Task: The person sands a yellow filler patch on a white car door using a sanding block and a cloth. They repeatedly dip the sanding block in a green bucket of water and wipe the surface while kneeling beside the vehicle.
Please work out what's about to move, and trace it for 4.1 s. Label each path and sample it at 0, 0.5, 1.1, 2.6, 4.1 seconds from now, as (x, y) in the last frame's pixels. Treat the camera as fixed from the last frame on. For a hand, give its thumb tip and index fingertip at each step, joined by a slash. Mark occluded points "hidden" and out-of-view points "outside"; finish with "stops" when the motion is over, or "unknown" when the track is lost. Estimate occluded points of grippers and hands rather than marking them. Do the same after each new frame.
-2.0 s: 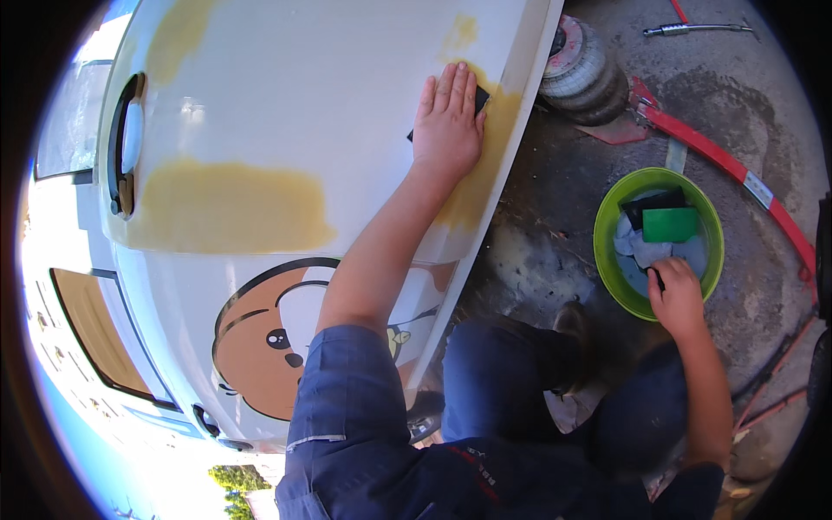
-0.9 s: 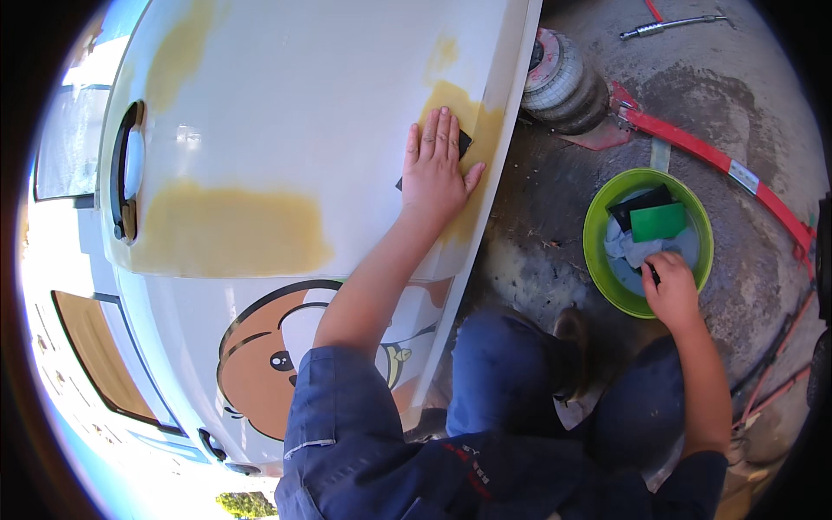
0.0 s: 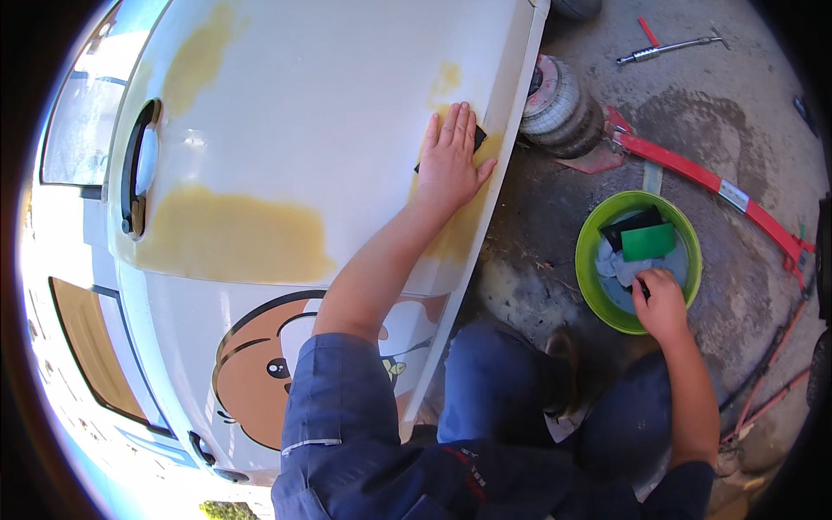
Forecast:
black sandpaper sheet: (451, 151) (445, 105) (454, 104) hidden (427, 186)
left hand: (494, 150)/(470, 103) (485, 122)/(458, 78) (494, 116)/(467, 73) unknown

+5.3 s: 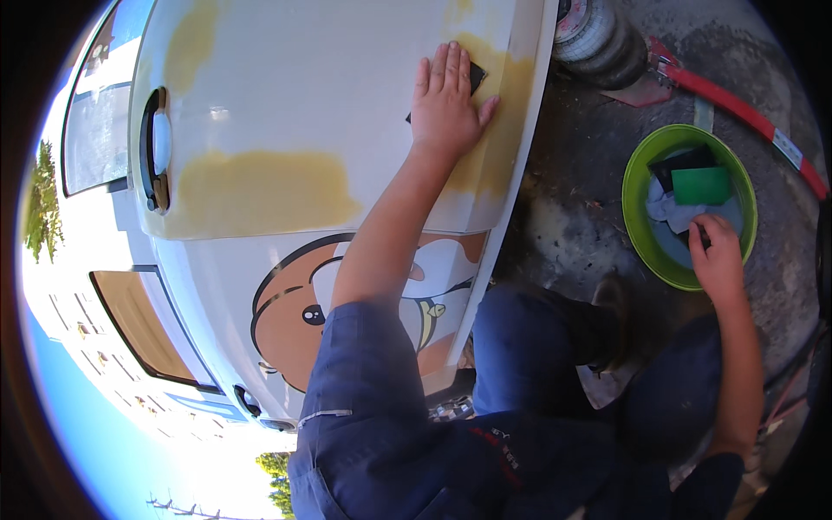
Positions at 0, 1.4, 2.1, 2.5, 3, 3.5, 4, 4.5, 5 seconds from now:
black sandpaper sheet: (447, 95) (448, 195) (444, 193) (443, 191) (502, 77) (736, 238) (752, 263) (699, 227) (692, 228)
left hand: (493, 103)/(459, 55) (489, 189)/(455, 140) (480, 184)/(440, 141) (480, 184)/(442, 140) (514, 99)/(498, 72) (704, 181)/(711, 189) (706, 185)/(712, 195) (479, 62)/(490, 65) (500, 92)/(473, 43)
right hand: (694, 227)/(696, 221) (697, 222)/(698, 217) (700, 220)/(701, 217) (701, 220)/(702, 216) (687, 224)/(687, 208) (743, 218)/(749, 199) (769, 259)/(775, 220) (710, 220)/(706, 182) (700, 223)/(692, 181)

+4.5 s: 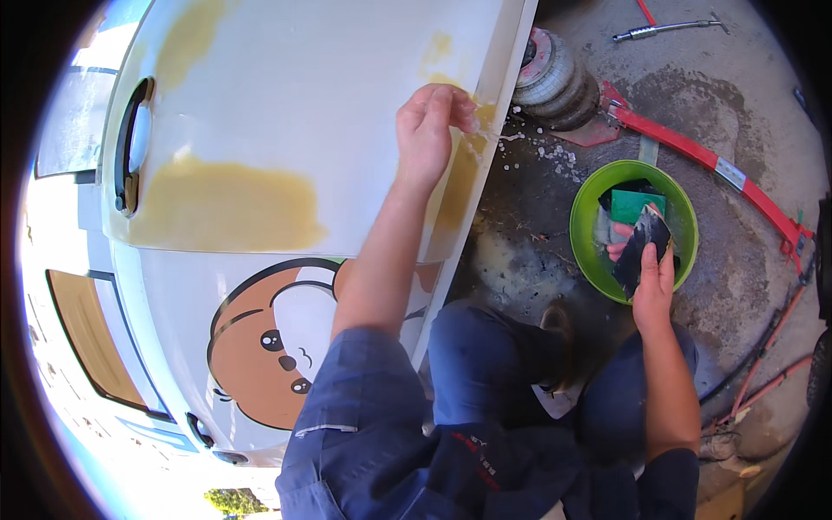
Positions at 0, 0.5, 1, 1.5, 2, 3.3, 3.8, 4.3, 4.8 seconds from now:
black sandpaper sheet: (642, 248) (637, 249) (640, 256) (634, 252) (619, 249) (469, 201) (467, 133) (475, 113) (460, 157)
left hand: (451, 102)/(461, 105) (461, 131)/(443, 83) (449, 179)/(422, 128) (486, 100)/(461, 51) (476, 183)/(458, 133) (324, 332)/(287, 309) stops
right hand: (653, 241)/(648, 210) (643, 244)/(636, 209) (648, 253)/(638, 216) (640, 252)/(631, 217) (623, 249)/(612, 216) (453, 216)/(466, 183) (456, 152)/(465, 125) (460, 132)/(471, 103) (455, 144)/(467, 114)

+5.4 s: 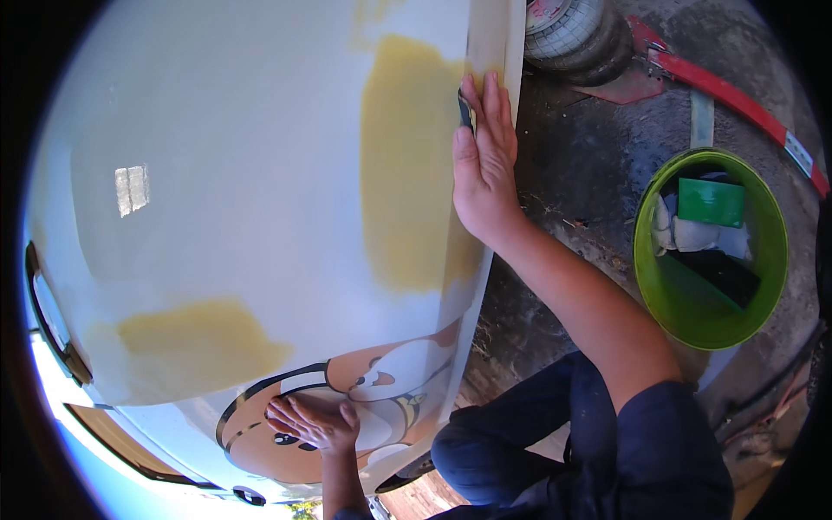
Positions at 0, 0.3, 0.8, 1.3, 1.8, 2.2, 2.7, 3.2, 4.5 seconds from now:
black sandpaper sheet: (468, 114) (464, 86) (466, 166) (458, 274) (464, 239) (467, 223) (479, 248) (465, 215) (459, 207)
left hand: (341, 401)/(285, 397) (341, 401)/(284, 397) (342, 402)/(283, 398) (386, 375)/(364, 348) (366, 273)/(383, 239) (359, 272)/(382, 239) (372, 266)/(382, 242) (364, 273)/(381, 239) (360, 275)/(379, 238)
right hand: (452, 144)/(459, 89) (459, 137)/(460, 91) (455, 199)/(463, 135) (448, 282)/(456, 223) (450, 269)/(455, 208) (450, 269)/(456, 209) (470, 273)/(452, 234) (449, 257)/(436, 209) (452, 239)/(435, 191)

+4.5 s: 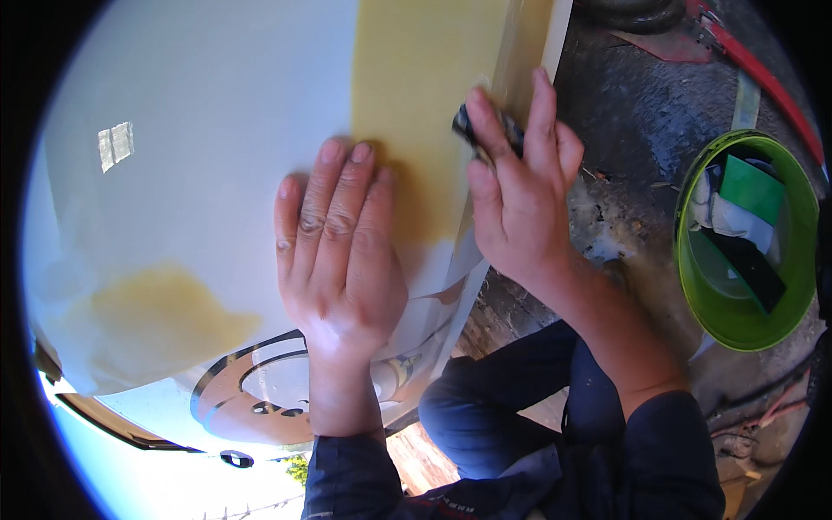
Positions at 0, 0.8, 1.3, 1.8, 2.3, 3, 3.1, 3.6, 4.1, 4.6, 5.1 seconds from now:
black sandpaper sheet: (487, 134) (478, 178) (579, 120) (549, 268) (645, 278) (754, 401) (751, 407) (735, 408) (724, 403) (727, 390) (739, 386)
left hand: (347, 218)/(376, 168) (350, 210)/(380, 162) (384, 220)/(383, 164) (542, 75)/outside (532, 249)/(521, 190) (744, 154)/(745, 159) (738, 147)/(741, 158) (434, 160)/(436, 113) outside (568, 248)/(567, 219) (744, 164)/(744, 172)
right hand: (472, 175)/(457, 110) (465, 253)/(450, 212) (549, 166)/(560, 116) (542, 293)/(542, 243) (642, 284)/(655, 226) (752, 406)/(767, 377) (750, 410)/(766, 380) (732, 414)/(747, 382) (722, 408)/(735, 379) (725, 397)/(740, 359) (736, 395)/(756, 354)

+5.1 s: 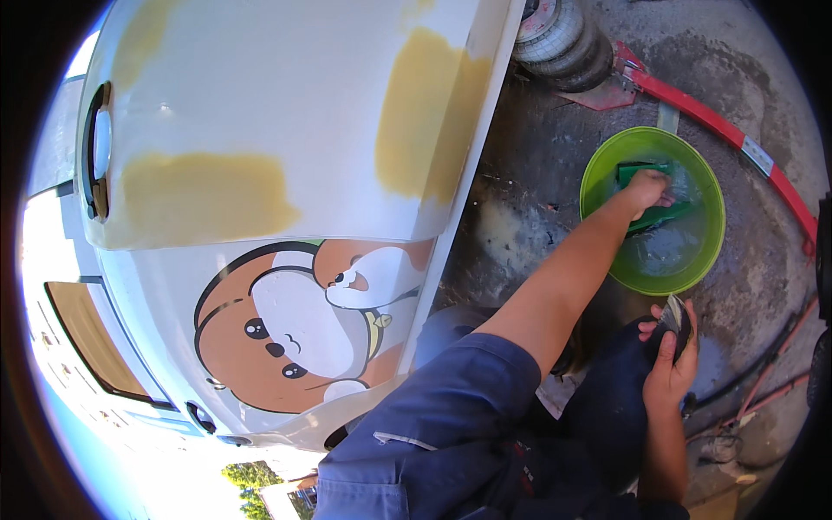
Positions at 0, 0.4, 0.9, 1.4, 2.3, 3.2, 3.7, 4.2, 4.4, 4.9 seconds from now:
black sandpaper sheet: (671, 328) (664, 293) (569, 254) (495, 224) (421, 159) (405, 178) (407, 187) (605, 246) (620, 271) (646, 274)
left hand: (668, 178)/(671, 186) (543, 107)/(557, 116) (458, 229)/(452, 215) (479, 297)/(477, 287) (461, 297)/(459, 291) (473, 319)/(467, 315) (476, 306)/(474, 292) (461, 114)/(435, 63) (480, 69)/(457, 22) (468, 162)/(468, 111)
right hand: (669, 334)/(681, 298) (661, 299)/(669, 260) (567, 266)/(565, 228) (492, 245)/(481, 205) (415, 207)/(398, 173) (411, 219)/(394, 180) (422, 209)/(404, 169) (593, 266)/(605, 219) (608, 285)/(623, 238) (637, 295)/(651, 247)

